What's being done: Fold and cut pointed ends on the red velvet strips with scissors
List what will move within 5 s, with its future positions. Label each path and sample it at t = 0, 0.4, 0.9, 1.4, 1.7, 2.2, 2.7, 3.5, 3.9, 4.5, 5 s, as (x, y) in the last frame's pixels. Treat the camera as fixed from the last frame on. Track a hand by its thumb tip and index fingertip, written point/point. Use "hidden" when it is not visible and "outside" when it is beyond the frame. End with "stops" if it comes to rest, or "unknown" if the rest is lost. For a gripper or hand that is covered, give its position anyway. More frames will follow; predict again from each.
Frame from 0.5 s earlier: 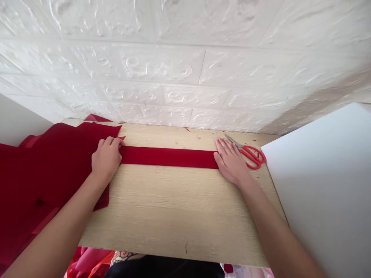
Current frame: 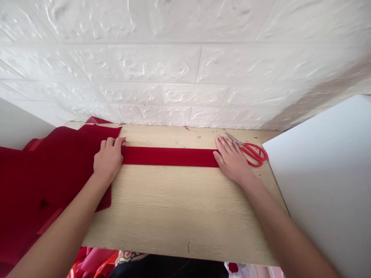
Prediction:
left hand: (120, 145)/(124, 140) (126, 139)/(133, 130) (236, 171)/(218, 146) (147, 144)/(136, 134) (136, 143)/(124, 135) (146, 144)/(151, 141) (216, 148)/(215, 150) (218, 150)/(216, 151) (222, 147)/(221, 147) (235, 145)/(236, 148) (233, 145)/(234, 149)
right hand: (215, 151)/(216, 139) (215, 151)/(215, 139) (217, 153)/(215, 139) (216, 151)/(216, 139) (216, 151)/(216, 139) (216, 151)/(216, 139) (235, 147)/(230, 136) (233, 153)/(236, 157) (236, 147)/(236, 150) (241, 148)/(238, 152) (241, 147)/(240, 147)

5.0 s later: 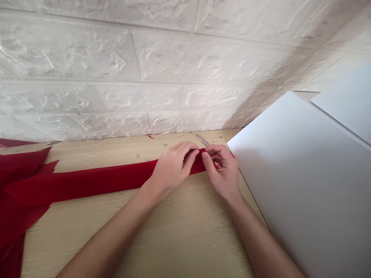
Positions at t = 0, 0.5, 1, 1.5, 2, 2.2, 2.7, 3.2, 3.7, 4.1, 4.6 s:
red velvet strip: (119, 178) (116, 180) (116, 180) (113, 181) (115, 181) (114, 181) (114, 182) (115, 181) (113, 182) (107, 187) (106, 186)
right hand: (203, 152)/(203, 152) (204, 152)/(202, 152) (202, 152)/(200, 153) (202, 152)/(200, 154) (202, 152)/(204, 150) (202, 152)/(203, 152) (202, 152)/(203, 152) (201, 154)/(199, 153) (201, 153)/(202, 154) (199, 160)/(198, 161) (198, 160)/(196, 162)

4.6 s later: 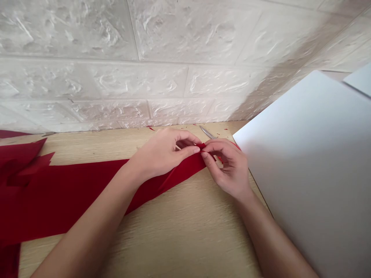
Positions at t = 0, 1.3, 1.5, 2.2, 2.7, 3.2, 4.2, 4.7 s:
red velvet strip: (101, 180) (100, 180) (102, 180) (106, 176) (108, 176) (108, 175) (109, 175) (111, 176)
left hand: (198, 148)/(206, 150) (192, 145)/(199, 148) (190, 145)/(197, 148) (197, 142)/(201, 148) (196, 144)/(201, 151) (195, 144)/(200, 151) (197, 147)/(201, 158) (198, 147)/(199, 156)

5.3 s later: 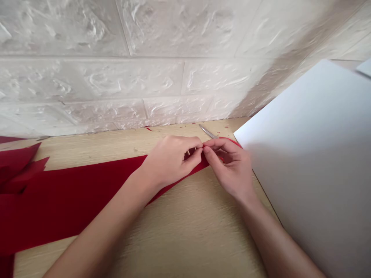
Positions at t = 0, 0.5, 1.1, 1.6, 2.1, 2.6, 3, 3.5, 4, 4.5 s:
red velvet strip: (106, 181) (96, 182) (96, 185) (92, 184) (95, 183) (95, 182) (96, 182) (95, 182) (98, 185) (102, 186)
left hand: (198, 150)/(198, 160) (192, 143)/(195, 151) (194, 145)/(198, 153) (179, 127)/(183, 135) (187, 132)/(190, 140) (187, 132)/(189, 142) (188, 133)/(190, 140) (185, 132)/(187, 140) (198, 147)/(200, 157) (212, 162)/(204, 159)
right hand: (204, 148)/(202, 147) (203, 149)/(201, 150) (218, 143)/(205, 145) (203, 149)/(203, 156) (202, 148)/(206, 142) (202, 147)/(205, 148) (204, 150)/(210, 143) (201, 151)/(206, 148) (210, 149)/(203, 152) (212, 145)/(215, 162)

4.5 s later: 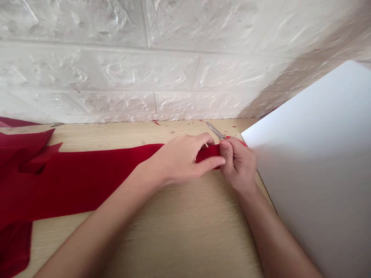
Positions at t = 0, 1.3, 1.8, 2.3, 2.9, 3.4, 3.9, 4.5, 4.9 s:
red velvet strip: (115, 172) (108, 182) (111, 179) (108, 145) (127, 160) (125, 163) (121, 162) (119, 164) (126, 164)
left hand: (220, 159)/(212, 155) (70, 214)/(80, 175) unknown
right hand: (222, 141)/(223, 159) (202, 129)/(209, 147) (198, 138)/(203, 154) (207, 133)/(206, 148) (199, 142)/(201, 151) stops

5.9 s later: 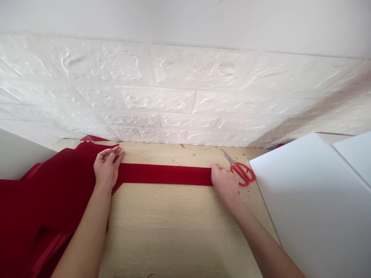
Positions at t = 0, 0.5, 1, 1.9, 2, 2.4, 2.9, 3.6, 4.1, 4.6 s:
left hand: (115, 152)/(113, 152) (140, 158)/(134, 153) (111, 151)/(112, 141) (136, 155)/(135, 151) (136, 155)/(135, 151) (137, 155)/(135, 152) (161, 153)/(164, 152) (210, 169)/(209, 169) stops
right hand: (215, 168)/(216, 173) (216, 166)/(215, 161) stops

